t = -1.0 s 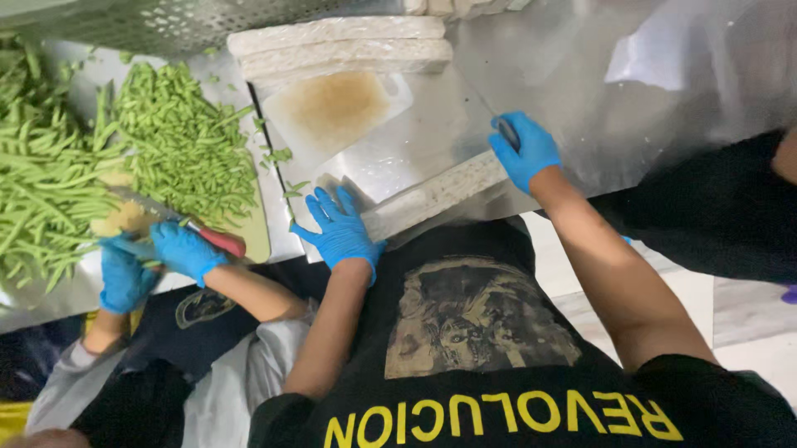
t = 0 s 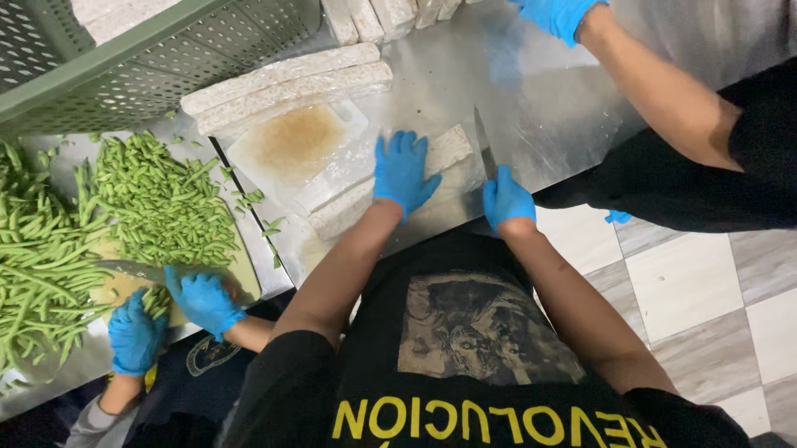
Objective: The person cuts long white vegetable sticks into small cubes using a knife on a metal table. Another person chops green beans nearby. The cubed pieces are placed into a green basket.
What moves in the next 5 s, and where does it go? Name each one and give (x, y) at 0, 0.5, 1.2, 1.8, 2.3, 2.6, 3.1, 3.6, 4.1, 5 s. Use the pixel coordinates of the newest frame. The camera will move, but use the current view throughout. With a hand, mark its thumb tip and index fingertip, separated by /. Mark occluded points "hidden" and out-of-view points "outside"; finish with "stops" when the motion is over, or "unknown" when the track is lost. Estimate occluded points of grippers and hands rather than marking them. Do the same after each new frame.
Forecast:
kitchen knife with dark handle: (484, 149) (475, 159) (459, 149) (457, 157) (453, 157) (452, 163) (444, 161) (437, 164) (437, 165) (430, 165)
long white tempeh stick: (389, 184) (385, 189) (379, 193) (379, 191) (376, 190) (374, 194) (371, 193) (364, 197) stops
left hand: (439, 181)/(422, 138) (461, 164)/(451, 131) (443, 159)/(438, 146) (440, 158)/(438, 142) (437, 164)/(436, 147) (434, 162)/(433, 146) (427, 162)/(426, 148) (411, 163)/(413, 150) (412, 161)/(417, 144) (414, 174)/(412, 158)
right hand: (487, 184)/(495, 177) (491, 186)/(491, 176) (480, 184)/(483, 174) (474, 184)/(475, 175) (473, 191)/(474, 179) (469, 186)/(470, 178) (463, 194)/(465, 184) (460, 196)/(459, 183) (455, 192)/(456, 182) (451, 197)/(452, 185)

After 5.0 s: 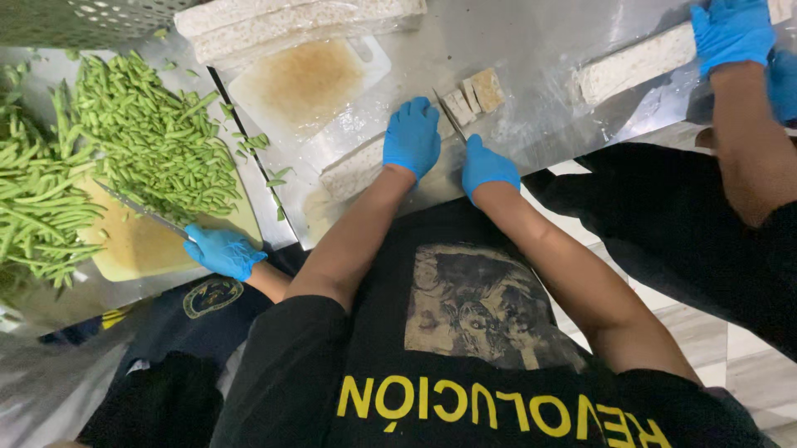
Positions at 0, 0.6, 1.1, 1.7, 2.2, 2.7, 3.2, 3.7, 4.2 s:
kitchen knife with dark handle: (453, 122) (454, 124) (450, 133) (443, 137) (436, 139) (434, 142) (429, 153) (420, 148) (417, 143)
long white tempeh stick: (377, 156) (377, 154) (375, 158) (370, 161) (368, 160) (370, 162) (363, 164) (361, 160) (363, 157)
left hand: (435, 130)/(435, 112) (431, 124)/(431, 107) (426, 133)/(426, 116) (419, 136)/(421, 123) (414, 140)/(415, 126) (412, 140)/(411, 122) (409, 145)/(404, 129) (400, 149)/(399, 133) (390, 150)/(393, 137)
right hand: (472, 160)/(475, 147) (473, 157)/(474, 147) (467, 163)/(468, 152) (463, 171)/(464, 161) (456, 173)/(461, 161) (452, 170)/(454, 151) (446, 178)/(448, 160) (439, 183)/(442, 165) (435, 180)/(442, 165)

